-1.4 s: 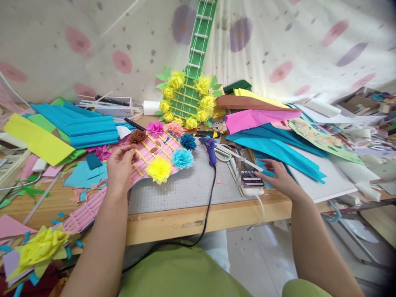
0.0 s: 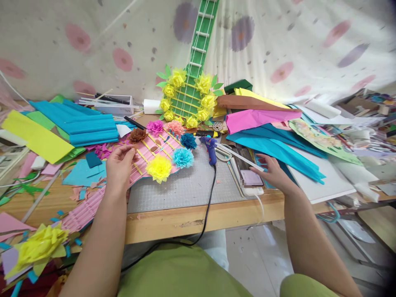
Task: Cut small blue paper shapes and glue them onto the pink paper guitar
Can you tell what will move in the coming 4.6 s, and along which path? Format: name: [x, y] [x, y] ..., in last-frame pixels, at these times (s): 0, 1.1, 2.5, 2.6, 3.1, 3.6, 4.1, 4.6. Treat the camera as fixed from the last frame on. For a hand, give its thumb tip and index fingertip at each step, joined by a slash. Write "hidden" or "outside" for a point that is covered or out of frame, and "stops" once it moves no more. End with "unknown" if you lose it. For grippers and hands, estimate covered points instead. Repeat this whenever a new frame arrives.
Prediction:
right hand: [251, 167]/[255, 156] [245, 163]/[248, 152] [245, 163]/[251, 153] [245, 161]/[250, 152] [239, 158]/[243, 147] [215, 155]/[216, 141] [245, 164]/[252, 152] [239, 161]/[243, 146]

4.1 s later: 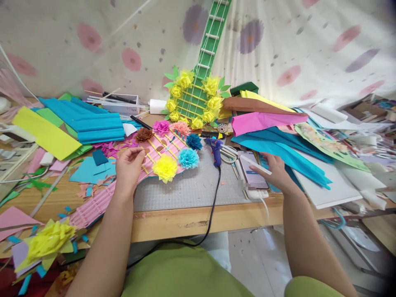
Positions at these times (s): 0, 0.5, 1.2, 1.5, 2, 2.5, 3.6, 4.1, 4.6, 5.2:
blue hot glue gun: [216, 148] [216, 148] [215, 146] [215, 149] [215, 149] [215, 149] [215, 149] [215, 142] [191, 141] [178, 147]
left hand: [146, 151]/[143, 150] [147, 150]/[145, 150] [147, 151]/[145, 150] [146, 149]/[144, 149] [142, 147]/[140, 145] [147, 145]/[145, 143] [150, 145]/[147, 144] [155, 149]/[152, 149] [153, 152]/[150, 152] [152, 151]/[150, 152]
right hand: [250, 167]/[258, 154] [244, 163]/[248, 149] [209, 149]/[212, 149] [227, 157]/[223, 150] [269, 165]/[259, 158] [266, 165]/[255, 159] [221, 158]/[227, 144] [211, 146]/[214, 148] [186, 147]/[190, 157] [174, 154]/[177, 157]

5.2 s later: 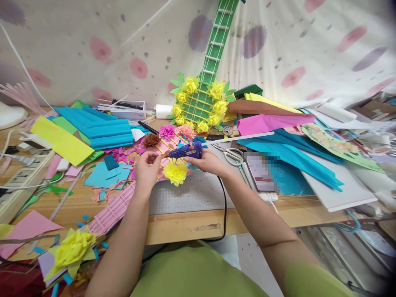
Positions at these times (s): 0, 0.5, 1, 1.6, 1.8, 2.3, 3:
blue hot glue gun: [187, 152] [188, 150] [188, 151] [188, 151] [189, 150] [223, 144] [219, 151]
left hand: [162, 155]/[159, 156] [162, 156]/[160, 157] [163, 156]/[160, 156] [164, 156]/[160, 157] [164, 156]/[161, 157] [160, 154]/[154, 153] [157, 152]/[152, 149]
right hand: [183, 159]/[185, 161] [183, 157]/[187, 162] [183, 157]/[188, 161] [184, 158]/[187, 161] [184, 157]/[189, 160] [216, 145]/[218, 151] [219, 162]/[225, 159]

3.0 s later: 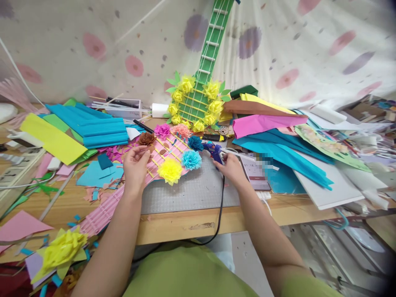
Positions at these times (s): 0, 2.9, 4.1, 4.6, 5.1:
right hand: [214, 161]/[220, 158] [159, 152]/[161, 148] [152, 148]/[153, 146] [153, 141]/[153, 141] [155, 140]/[154, 140]

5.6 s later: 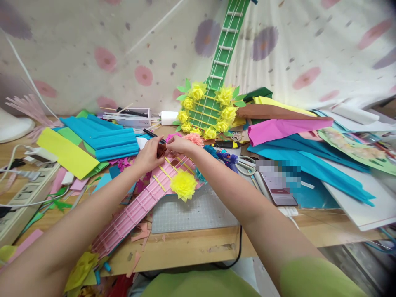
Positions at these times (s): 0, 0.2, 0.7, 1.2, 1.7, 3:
left hand: [162, 156]/[163, 137] [161, 156]/[163, 137] [142, 144]/[141, 133] [157, 173]/[152, 157] [164, 167]/[161, 158] [175, 157]/[172, 157]
right hand: [168, 150]/[167, 149] [168, 149]/[169, 145] [201, 157]/[199, 157] [227, 179]/[232, 185] [231, 178]/[232, 179] [217, 169]/[216, 171]

